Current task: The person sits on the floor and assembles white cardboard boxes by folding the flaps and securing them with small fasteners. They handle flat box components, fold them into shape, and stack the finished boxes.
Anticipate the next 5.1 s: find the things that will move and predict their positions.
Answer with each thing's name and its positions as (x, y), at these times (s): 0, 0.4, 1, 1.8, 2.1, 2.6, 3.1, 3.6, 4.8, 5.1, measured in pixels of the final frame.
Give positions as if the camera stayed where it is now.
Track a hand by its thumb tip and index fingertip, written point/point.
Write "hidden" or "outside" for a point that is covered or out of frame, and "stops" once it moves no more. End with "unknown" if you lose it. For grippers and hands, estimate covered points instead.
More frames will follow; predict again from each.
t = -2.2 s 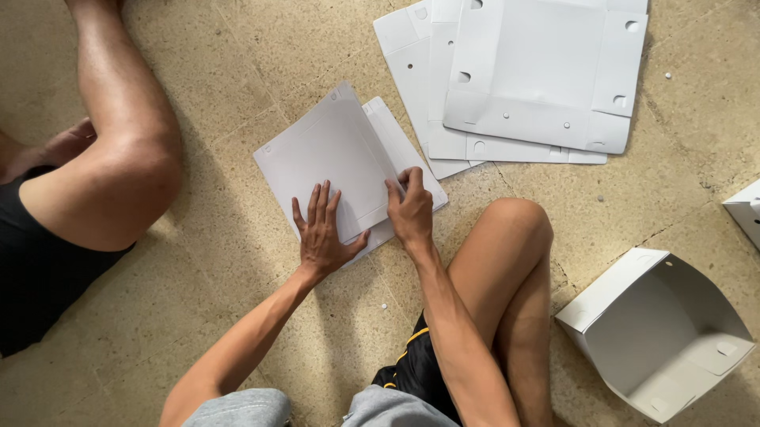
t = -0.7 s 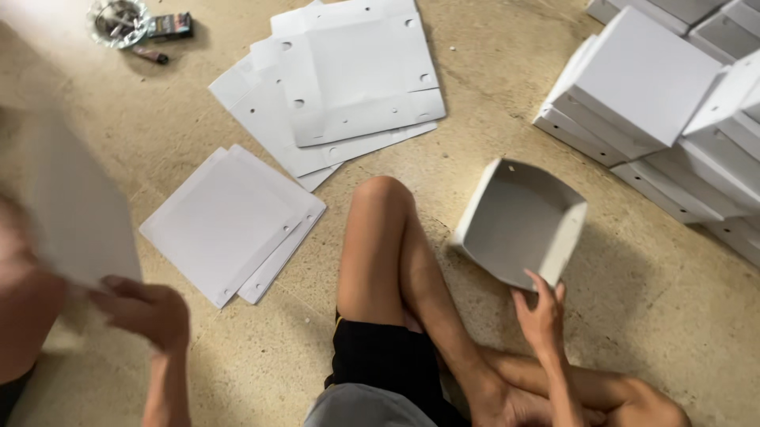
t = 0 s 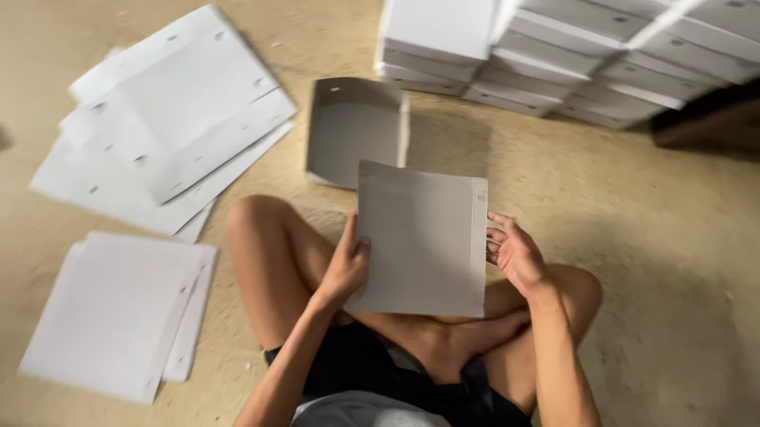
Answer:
white cardboard box lid: (420, 240) (453, 228) (448, 218) (441, 223) (440, 227) (434, 228) (433, 230) (433, 231) (446, 231) (437, 232)
left hand: (373, 232)/(359, 192) (417, 233)/(408, 193) (459, 209)/(468, 181) (496, 186)/(494, 187) (487, 189)/(490, 178) (480, 203)/(475, 196) (478, 204)/(474, 199) (482, 207)/(477, 200) (458, 288)/(469, 290) (476, 226)/(482, 212)
right hand: (515, 221)/(491, 214) (496, 226)/(500, 211) (502, 216)/(499, 205) (505, 200)/(499, 198) (495, 202)/(488, 201) (491, 199)/(485, 201) (493, 203)/(487, 202) (493, 203)/(486, 202) (503, 203)/(512, 196) (490, 202)/(492, 195)

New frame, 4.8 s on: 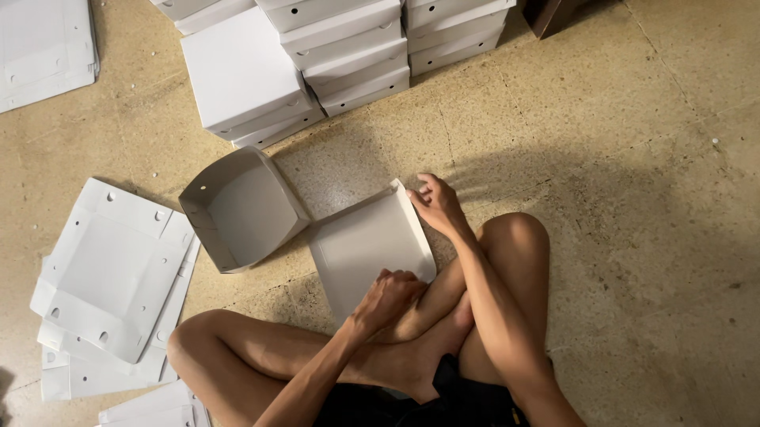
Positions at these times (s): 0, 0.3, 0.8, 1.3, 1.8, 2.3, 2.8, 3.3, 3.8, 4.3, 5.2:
white cardboard box lid: (370, 250) (369, 252) (367, 255) (372, 249) (372, 198) (350, 189) (340, 192) (330, 193) (326, 194) (328, 197) (331, 198)
left hand: (410, 296)/(423, 292) (392, 232)/(390, 216) (386, 191)/(389, 191) (396, 186)/(400, 184) (416, 236)/(422, 226) (406, 234)/(398, 230) (397, 224)/(397, 219) (394, 227)/(394, 219) (387, 226)/(387, 221) stops
right hand: (407, 195)/(418, 180) (400, 197)/(401, 189) (407, 194)/(403, 191) (400, 195)/(398, 193) (439, 190)/(438, 188) (399, 226)/(398, 222) (397, 222)/(399, 216) (392, 224)/(395, 216) (389, 225)/(388, 215) (385, 225)/(387, 216) (389, 226)/(392, 219)

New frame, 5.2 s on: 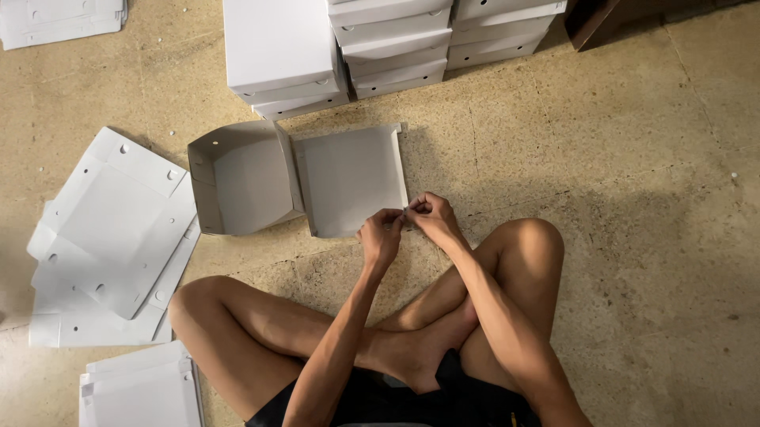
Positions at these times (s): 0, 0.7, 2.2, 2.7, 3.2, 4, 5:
white cardboard box lid: (350, 180) (346, 186) (356, 208) (362, 213) (365, 211) (365, 229) (377, 247)
left hand: (403, 217)/(403, 214) (396, 222)/(400, 214) (324, 258)/(320, 261) (324, 262)/(322, 266) (331, 263)/(327, 263) (379, 187)/(384, 172) (408, 184)/(406, 183)
right hand: (404, 216)/(408, 209) (400, 219)/(400, 212) (410, 234)/(419, 237) (412, 246)/(424, 246) (409, 246)/(427, 245) (408, 187)/(417, 189) (407, 187)/(410, 194)

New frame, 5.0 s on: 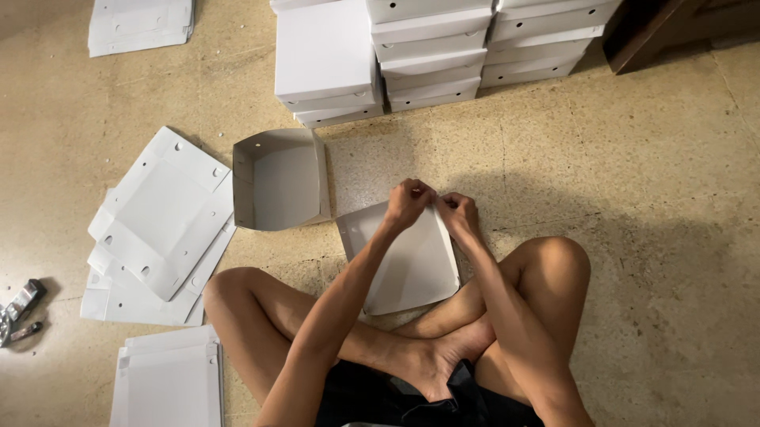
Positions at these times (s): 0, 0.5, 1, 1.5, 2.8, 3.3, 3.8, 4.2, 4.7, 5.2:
white cardboard box lid: (399, 253) (398, 252) (398, 254) (397, 254) (402, 236) (395, 232) (391, 227) (394, 211) (392, 206) (375, 201)
left hand: (434, 194)/(432, 193) (432, 200)/(429, 197) (430, 205)/(428, 200) (429, 206)/(426, 201) (401, 230)/(407, 217) (380, 186)/(387, 181) (428, 191)/(435, 188) (448, 194)/(452, 194) (450, 237)/(447, 230) (427, 231)/(427, 237)
right hand: (433, 196)/(435, 204) (433, 198)/(434, 198) (432, 196)/(432, 198) (431, 196)/(431, 197) (452, 204)/(458, 208) (443, 203)/(465, 212) (451, 202)/(454, 197) (447, 210)/(449, 209) (445, 215)/(448, 215) (431, 226)/(432, 223)

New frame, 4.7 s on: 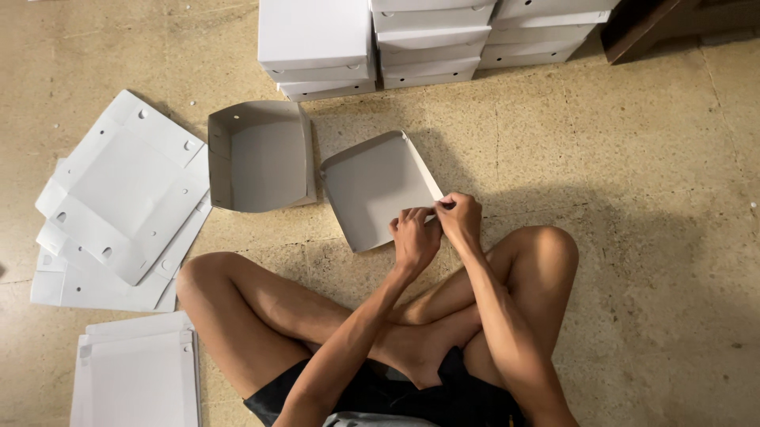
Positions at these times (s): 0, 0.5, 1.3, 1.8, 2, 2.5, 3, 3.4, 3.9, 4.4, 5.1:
white cardboard box lid: (380, 191) (363, 185) (356, 182) (357, 185) (358, 185) (354, 183) (351, 184) (351, 184) (351, 187) (359, 205) (370, 216)
left hand: (438, 224)/(435, 217) (416, 218)/(415, 224) (404, 218)/(403, 216) (412, 217)/(409, 219) (412, 217)/(410, 217) (405, 218)/(405, 213) (401, 217)/(401, 217) (400, 220)/(401, 219) (398, 221)/(400, 222) (370, 232)/(375, 218) (337, 268)/(331, 272)
right hand: (435, 202)/(437, 202) (421, 213)/(422, 210) (404, 215)/(409, 208) (408, 213)/(411, 206) (407, 212)/(413, 205) (405, 214)/(408, 207) (404, 217)/(403, 209) (407, 222)/(405, 216) (402, 223)/(406, 227) (410, 236)/(420, 240) (419, 248)/(430, 253)

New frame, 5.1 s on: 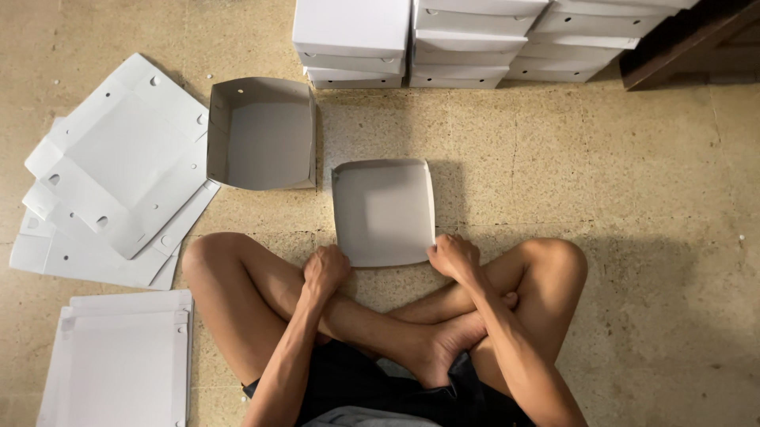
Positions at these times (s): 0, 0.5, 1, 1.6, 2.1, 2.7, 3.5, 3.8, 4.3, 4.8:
white cardboard box lid: (382, 213) (391, 218) (387, 227) (389, 232) (386, 227) (284, 166) (271, 149) (318, 196) (320, 192) (332, 195)
deep white cardboard box base: (262, 134) (262, 134) (262, 134) (262, 134) (262, 134) (262, 134) (283, 146) (331, 194) (331, 192) (343, 195)
left hand: (343, 262)/(336, 266) (350, 178)/(342, 164) (340, 183)/(349, 169) (338, 192)/(347, 186) (338, 193)/(334, 167) (233, 229)/(202, 172) (242, 171)/(224, 154) (286, 209)/(271, 202) (280, 151)/(264, 138) (282, 140)/(284, 149)
right hand: (431, 250)/(439, 256) (423, 178)/(439, 167) (431, 182)/(424, 175) (429, 192)/(422, 181) (432, 180)/(426, 169) (332, 182)/(341, 161) (299, 149)/(322, 144) (350, 196)/(369, 200) (373, 173)/(380, 186) (359, 164)/(375, 171)

